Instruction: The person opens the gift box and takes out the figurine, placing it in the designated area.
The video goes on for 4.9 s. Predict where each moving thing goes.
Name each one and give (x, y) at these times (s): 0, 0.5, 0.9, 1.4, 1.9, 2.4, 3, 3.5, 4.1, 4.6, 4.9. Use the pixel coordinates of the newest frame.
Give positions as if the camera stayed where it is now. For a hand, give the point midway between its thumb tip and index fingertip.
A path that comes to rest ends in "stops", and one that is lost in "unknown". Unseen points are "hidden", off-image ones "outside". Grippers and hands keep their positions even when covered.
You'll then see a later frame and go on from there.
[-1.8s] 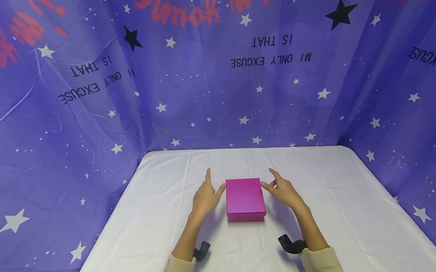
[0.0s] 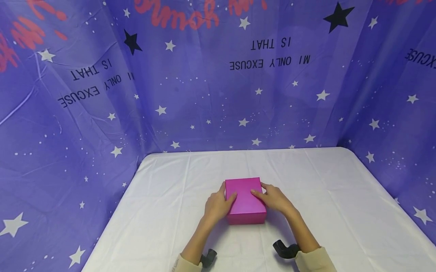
magenta gift box lid: (245, 196) (246, 191) (240, 184) (233, 168) (236, 162) (223, 173) (197, 183) (195, 195) (197, 204) stops
left hand: (229, 188) (228, 182) (223, 177) (220, 173) (223, 176) (210, 188) (185, 199) (183, 206) (186, 213) stops
right hand: (255, 188) (256, 180) (251, 174) (249, 168) (249, 170) (237, 188) (210, 195) (206, 205) (207, 214) stops

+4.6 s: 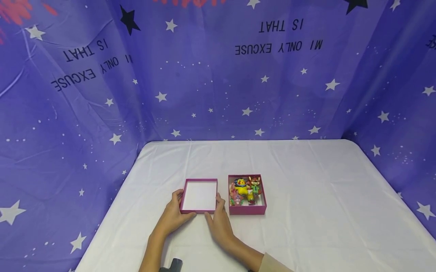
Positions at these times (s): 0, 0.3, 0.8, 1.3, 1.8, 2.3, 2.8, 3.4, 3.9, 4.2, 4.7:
left hand: (187, 203) (185, 202) (188, 192) (223, 184) (235, 193) stops
right hand: (210, 205) (209, 204) (208, 215) (255, 188) (256, 193) (256, 192) (256, 184) (253, 188) stops

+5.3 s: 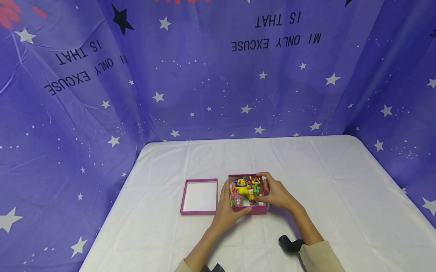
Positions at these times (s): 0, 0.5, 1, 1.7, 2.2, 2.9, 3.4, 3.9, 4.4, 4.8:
fox figurine in green shirt: (256, 186) (257, 186) (256, 186) (258, 180) (280, 177) (280, 183) stops
right hand: (255, 189) (255, 189) (255, 188) (258, 183) (279, 180) (280, 185) (281, 182) (271, 175) (248, 183) (243, 184)

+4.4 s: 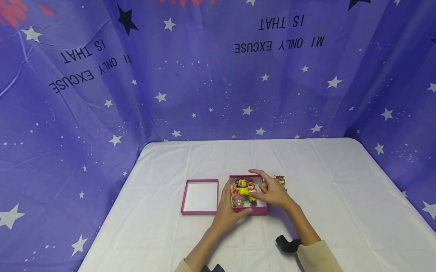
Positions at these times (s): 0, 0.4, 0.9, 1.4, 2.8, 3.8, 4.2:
right hand: (249, 184) (244, 185) (242, 187) (241, 189) (242, 188) (242, 186) (242, 184)

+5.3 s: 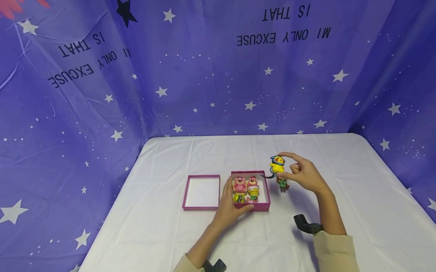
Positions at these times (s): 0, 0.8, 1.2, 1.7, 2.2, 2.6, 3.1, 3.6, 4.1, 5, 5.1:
Pikachu figurine in blue hood: (277, 165) (310, 173) (307, 180) stops
right hand: (278, 165) (312, 172) (310, 179) (308, 180) (309, 180) (308, 181) (310, 173) (281, 166) (249, 180) (238, 195) (238, 196)

